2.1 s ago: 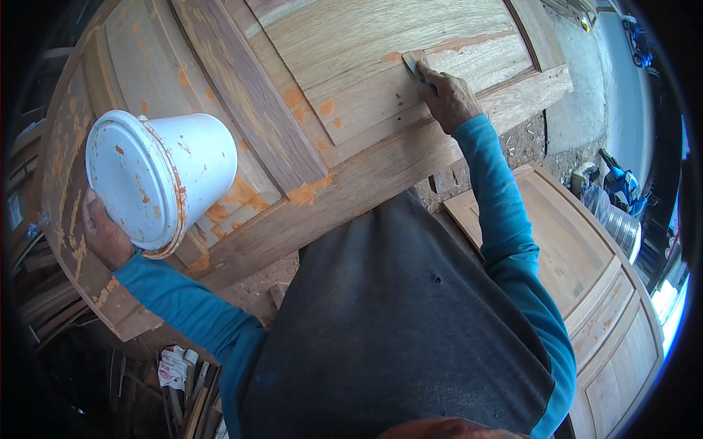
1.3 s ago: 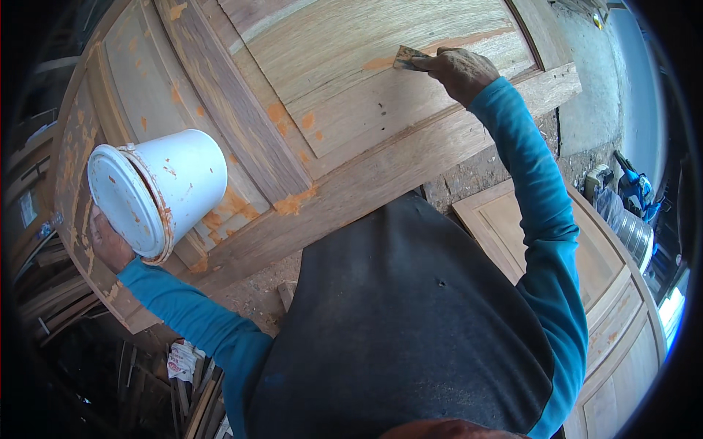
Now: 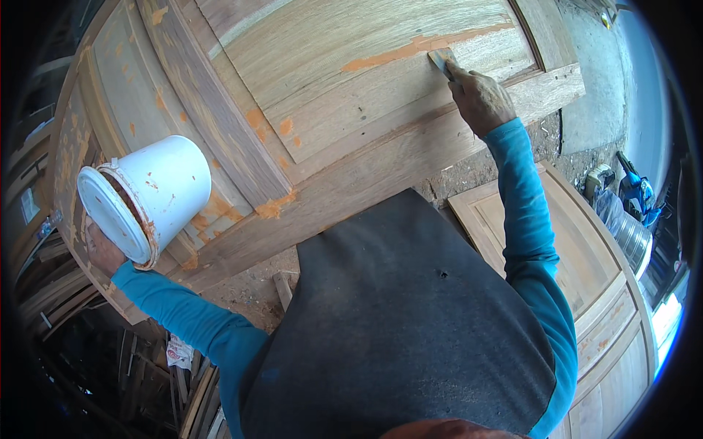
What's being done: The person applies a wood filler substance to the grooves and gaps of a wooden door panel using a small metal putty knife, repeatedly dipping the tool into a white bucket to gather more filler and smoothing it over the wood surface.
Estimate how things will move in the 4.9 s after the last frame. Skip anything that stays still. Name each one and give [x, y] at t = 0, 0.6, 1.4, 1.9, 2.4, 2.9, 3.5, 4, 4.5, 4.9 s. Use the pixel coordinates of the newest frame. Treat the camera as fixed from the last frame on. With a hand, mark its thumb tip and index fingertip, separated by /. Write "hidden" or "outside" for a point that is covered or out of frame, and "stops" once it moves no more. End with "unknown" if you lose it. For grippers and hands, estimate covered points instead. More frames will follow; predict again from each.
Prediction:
small metal putty knife: [447, 68] [468, 82] [463, 176] [506, 150] [478, 124] [447, 74] [455, 73] [509, 58] [378, 102] [341, 109]
round white bucket lid: [113, 215] [109, 211] [105, 187] [100, 188] [103, 195] [112, 203] [114, 209] [113, 214] [116, 207] [122, 196]
left hand: [90, 217]/[94, 207] [88, 213]/[91, 203] [87, 201]/[87, 192] [85, 202]/[85, 193] [90, 208]/[88, 200] [88, 217]/[90, 207] [92, 218]/[94, 208] [92, 221]/[96, 211] [92, 222]/[94, 210] [92, 215]/[97, 203]
right hand: [453, 83]/[451, 63] [475, 92]/[469, 74] [464, 188]/[468, 173] [506, 156]/[502, 154] [481, 134]/[477, 127] [467, 94]/[458, 71] [468, 88]/[457, 72] [513, 69]/[512, 54] [394, 119]/[384, 92] [340, 121]/[343, 103]

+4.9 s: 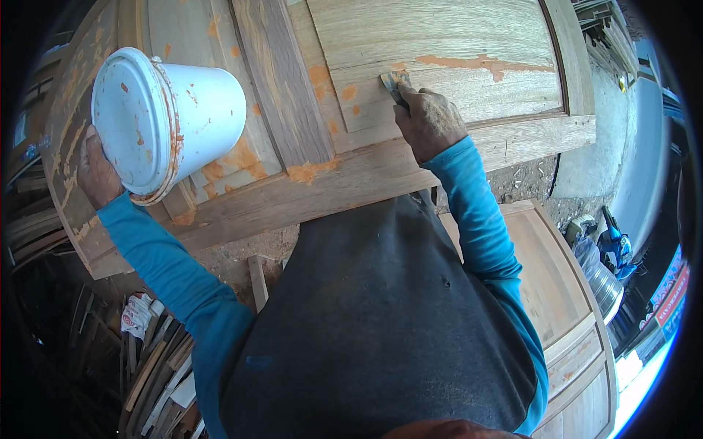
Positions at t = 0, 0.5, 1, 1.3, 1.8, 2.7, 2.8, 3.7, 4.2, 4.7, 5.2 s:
small metal putty knife: [401, 93] [414, 87] [418, 77] [436, 79] [480, 84] [437, 111] [432, 122] [445, 183] [441, 210] [423, 201] [446, 118]
round white bucket lid: [130, 122] [139, 110] [140, 110] [134, 108] [135, 104] [137, 107] [145, 106] [127, 124] [125, 112] [131, 121] [141, 124]
left hand: [91, 132]/[99, 122] [94, 125]/[102, 115] [94, 126]/[100, 113] [93, 126]/[100, 111] [94, 124]/[99, 111] [94, 131]/[95, 123] [95, 126]/[97, 114] [82, 148]/[83, 126] [80, 137]/[85, 119] [89, 143]/[94, 125] [98, 137]/[101, 116]
right hand: [398, 104]/[402, 89] [413, 96]/[417, 82] [422, 96]/[425, 84] [437, 95]/[438, 84] [480, 98]/[480, 85] [442, 134]/[441, 113] [435, 140]/[434, 123] [432, 192]/[455, 174] [433, 225]/[440, 215] [423, 212]/[420, 211] [449, 135]/[452, 124]

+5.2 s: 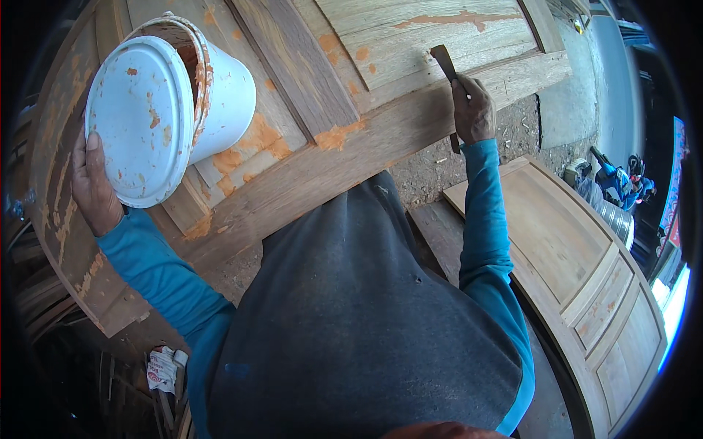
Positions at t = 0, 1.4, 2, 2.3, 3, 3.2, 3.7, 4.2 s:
small metal putty knife: [448, 70] [153, 105] [156, 104] [157, 104] [305, 98] [372, 82] [357, 55] [360, 50]
round white bucket lid: [138, 122] [139, 215] [162, 250] [158, 251] [109, 145] [123, 126] [154, 113] [155, 113]
left hand: [90, 137]/[91, 120] [103, 272]/[97, 249] [141, 306]/[137, 289] [131, 301]/[127, 283] [52, 182]/[58, 158] [57, 137]/[65, 118] [89, 103]/[94, 84] [89, 103]/[94, 83]
right hand: [456, 83]/[455, 75] [162, 93]/[161, 84] [198, 111]/[207, 96] [153, 83]/[180, 70] [324, 99]/[319, 113] [385, 86]/[369, 78] [366, 73]/[363, 58] [367, 65]/[364, 55]

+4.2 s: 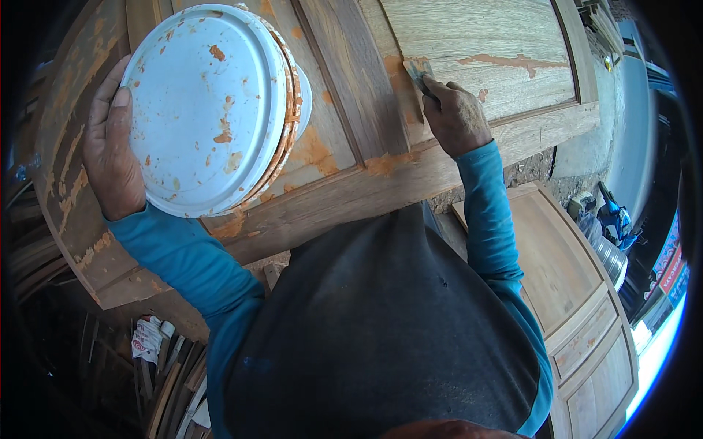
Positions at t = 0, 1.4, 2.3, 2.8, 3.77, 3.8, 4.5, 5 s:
small metal putty knife: [423, 79] [423, 69] [469, 81] [431, 94] [448, 99] [450, 98] [467, 15] [346, 52]
round white bucket lid: [202, 111] [188, 112] [193, 108] [194, 108] [196, 105] [195, 103] [119, 137] [123, 231]
left hand: [120, 91]/[127, 64] [118, 92]/[125, 66] [119, 91]/[126, 65] [118, 92]/[126, 66] [119, 89]/[126, 68] [118, 89]/[124, 68] [41, 200]/[39, 175] [86, 301]/[80, 272]
right hand: [428, 98]/[425, 84] [435, 89]/[429, 76] [471, 91]/[468, 77] [436, 110]/[432, 89] [455, 115]/[450, 100] [458, 111]/[454, 96] [480, 53]/[470, 25] [252, 81]/[257, 76]

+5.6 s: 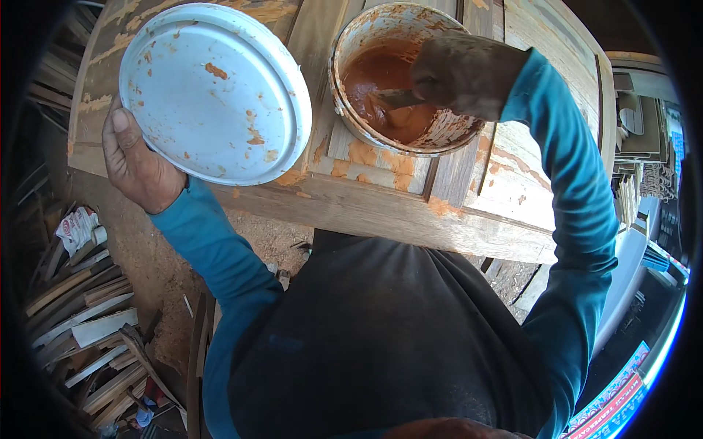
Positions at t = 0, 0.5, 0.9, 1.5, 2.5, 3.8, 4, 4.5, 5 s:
small metal putty knife: [398, 98] [487, 122] [523, 210] [540, 197] [515, 191] [513, 179] [510, 177] [553, 201] [517, 216]
round white bucket lid: [214, 94] [238, 57] [323, 63] [317, 65] [333, 70] [337, 71] [333, 70] [318, 64] [315, 61]
left hand: [118, 113]/[130, 87] [180, 17]/[199, 2] outside [299, 1]/outside [311, 2]/outside [310, 3]/outside [312, 3]/outside [298, 1]/outside [296, 3]/outside
right hand: [425, 90]/[431, 93] [500, 150]/[494, 147] [526, 221]/[524, 205] [539, 209]/[541, 199] [512, 203]/[515, 191] [521, 191]/[510, 174] [521, 188]/[510, 175] [561, 209]/[557, 203] [520, 233]/[521, 219]

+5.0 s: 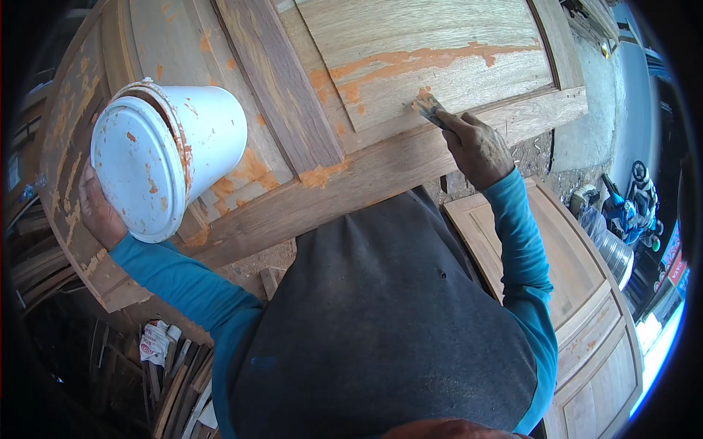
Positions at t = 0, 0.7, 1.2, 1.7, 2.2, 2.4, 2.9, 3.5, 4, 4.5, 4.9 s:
small metal putty knife: [434, 113] [412, 115] [433, 110] [434, 108] [411, 76] [430, 84] [451, 97] [476, 121] [506, 158] [550, 166] [543, 176]
round white bucket lid: [137, 170] [137, 164] [135, 163] [137, 162] [135, 164] [135, 168] [134, 166] [134, 157] [131, 161] [155, 172] [155, 172]
left hand: [89, 172]/[92, 157] [88, 168]/[93, 151] [88, 169]/[92, 153] [89, 170]/[92, 154] [88, 170]/[92, 154] [88, 173]/[91, 156] [89, 172]/[93, 155] [88, 168]/[91, 151] [82, 160]/[78, 155] [492, 165]/[488, 118] [477, 161]/[484, 147]
right hand: [450, 131]/[442, 113] [430, 138]/[420, 119] [444, 134]/[439, 116] [437, 121]/[434, 104] [426, 93]/[421, 75] [435, 90]/[431, 77] [457, 115]/[453, 90] [475, 145]/[478, 121] [499, 178]/[508, 156] [541, 180]/[551, 165] [538, 189]/[542, 173]

